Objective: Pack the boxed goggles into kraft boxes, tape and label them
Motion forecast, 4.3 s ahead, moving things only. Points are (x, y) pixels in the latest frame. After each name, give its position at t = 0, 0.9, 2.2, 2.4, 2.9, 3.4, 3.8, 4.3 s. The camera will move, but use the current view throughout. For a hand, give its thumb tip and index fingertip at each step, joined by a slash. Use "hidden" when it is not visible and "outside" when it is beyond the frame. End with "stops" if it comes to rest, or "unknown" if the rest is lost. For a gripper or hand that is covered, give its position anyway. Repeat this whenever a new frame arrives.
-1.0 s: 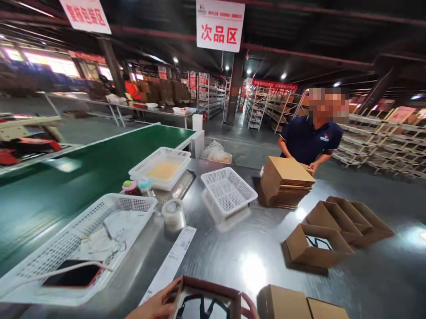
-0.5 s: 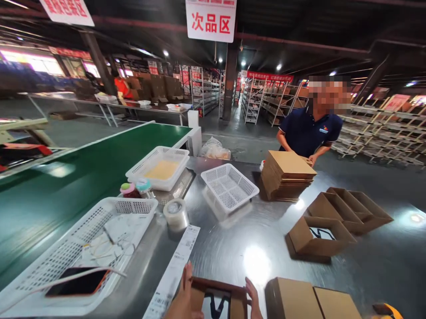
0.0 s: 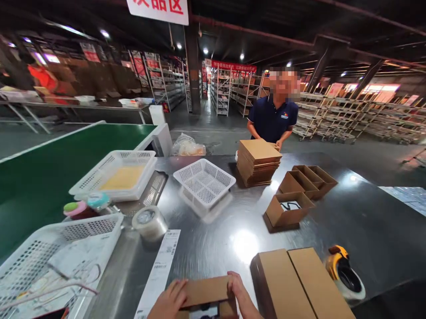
kraft box with goggles: (208, 300) (201, 314) (206, 310) outside (210, 304) (202, 301) (197, 306) (197, 306)
yellow tape dispenser: (344, 272) (344, 272) (213, 281) (189, 283) (153, 301) (123, 310) (115, 310) outside
right hand: (229, 283)/(225, 287) (221, 292)/(225, 272) unknown

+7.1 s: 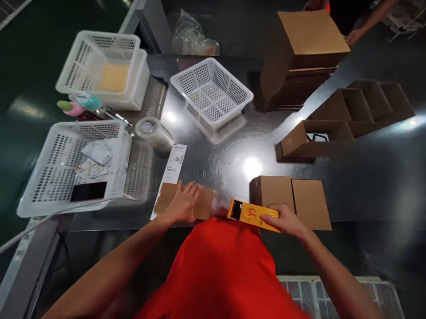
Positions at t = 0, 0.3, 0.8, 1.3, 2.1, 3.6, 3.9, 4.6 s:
kraft box with goggles: (186, 202) (185, 203) (181, 203) (224, 196) (277, 210) (285, 209) stops
kraft box with goggles: (314, 140) (314, 140) (314, 140) (314, 140) (314, 140) (207, 195) (210, 206) (213, 204)
yellow tape dispenser: (253, 215) (232, 210) (232, 196) (295, 180) (347, 203) (344, 206) stops
left hand: (193, 216)/(204, 187) (193, 216)/(206, 187) (196, 217)/(202, 185) (215, 183)/(213, 180) (264, 216)/(260, 205) unknown
right hand: (254, 214)/(264, 220) (233, 208)/(243, 211) (232, 194)/(243, 195) (312, 189)/(306, 198) (341, 212)/(341, 214) (234, 194)/(233, 178) (226, 211)/(235, 186) unknown

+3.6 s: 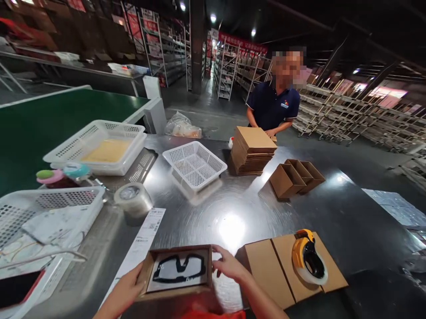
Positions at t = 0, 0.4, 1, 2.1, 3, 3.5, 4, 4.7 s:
kraft box with goggles: (178, 271) (181, 287) (185, 284) (183, 278) (181, 290) (183, 282) (186, 272) (172, 275)
yellow tape dispenser: (309, 258) (309, 258) (309, 258) (309, 258) (310, 260) (287, 240) (186, 285) (194, 282)
right hand: (211, 261)/(210, 241) (203, 289)/(211, 252) unknown

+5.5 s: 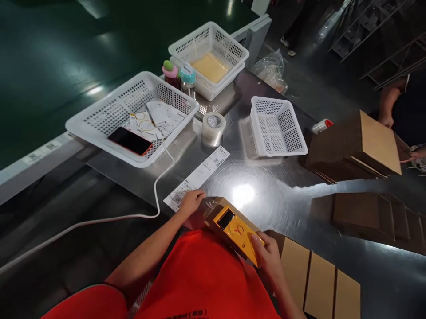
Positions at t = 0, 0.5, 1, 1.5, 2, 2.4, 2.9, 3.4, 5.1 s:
kraft box with goggles: (217, 215) (217, 213) (219, 217) (222, 223) (222, 219) (212, 205) (213, 208) (244, 233) (259, 257)
yellow tape dispenser: (238, 234) (234, 232) (234, 230) (248, 237) (270, 261) (252, 246) (243, 240) (290, 241) hidden
right hand: (252, 233)/(257, 249) (252, 234)/(255, 249) (253, 234)/(256, 249) (257, 241)/(261, 254) (271, 263)/(273, 273) (256, 249)/(256, 257) (246, 239)/(247, 248) (277, 232)/(280, 237) unknown

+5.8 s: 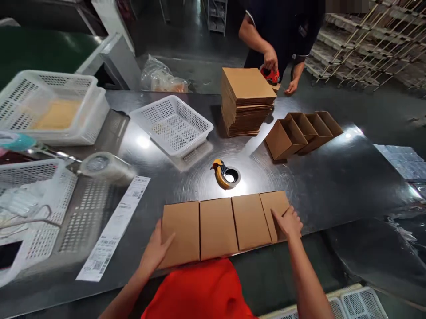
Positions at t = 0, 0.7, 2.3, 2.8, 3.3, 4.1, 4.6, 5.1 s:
kraft box with goggles: (218, 228) (189, 226) stops
kraft box with goggles: (180, 234) (151, 230) (146, 230) stops
sealed kraft box: (251, 222) (228, 218) stops
sealed kraft box: (279, 215) (259, 215) stops
strip of shipping labels: (115, 228) (115, 228) (139, 228) (141, 235) (105, 270) (159, 278) (138, 299) outside
white shipping label: hidden hidden hidden hidden hidden hidden (154, 268) (150, 223)
left hand: (176, 233)/(166, 220) (159, 233)/(147, 215) (90, 274)/(92, 266) unknown
right hand: (274, 208)/(292, 208) (225, 208)/(239, 194) (205, 179)/(193, 181) (185, 188)/(195, 185) (139, 215)/(152, 216) (150, 282)/(143, 265) (163, 253)/(165, 264) (149, 243)/(142, 237)

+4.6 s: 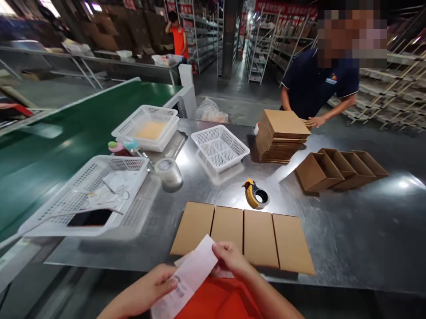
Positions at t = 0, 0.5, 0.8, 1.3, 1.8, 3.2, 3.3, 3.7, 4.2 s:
strip of shipping labels: (186, 279) (119, 287) (157, 282) (160, 279) (163, 250) (221, 281) (217, 285) (220, 272) (223, 301)
white shipping label: (202, 255) (195, 220) (195, 226) stops
white shipping label: hidden hidden hidden hidden hidden (221, 276) (218, 283) (225, 257) (226, 225)
left hand: (183, 281)/(180, 294) (139, 286)/(144, 291) (160, 280)/(170, 279) (162, 277)/(179, 259) (167, 233)/(176, 227) (220, 260)/(219, 275) (218, 259)/(217, 275) (222, 260)/(222, 271) outside
right hand: (215, 242)/(209, 256) (193, 237)/(189, 230) (184, 253)/(187, 232) (175, 249)/(183, 224) (198, 240)/(200, 225) (235, 232)/(235, 238) (232, 229)/(233, 234) (228, 234)/(229, 239) (215, 234)/(218, 217)

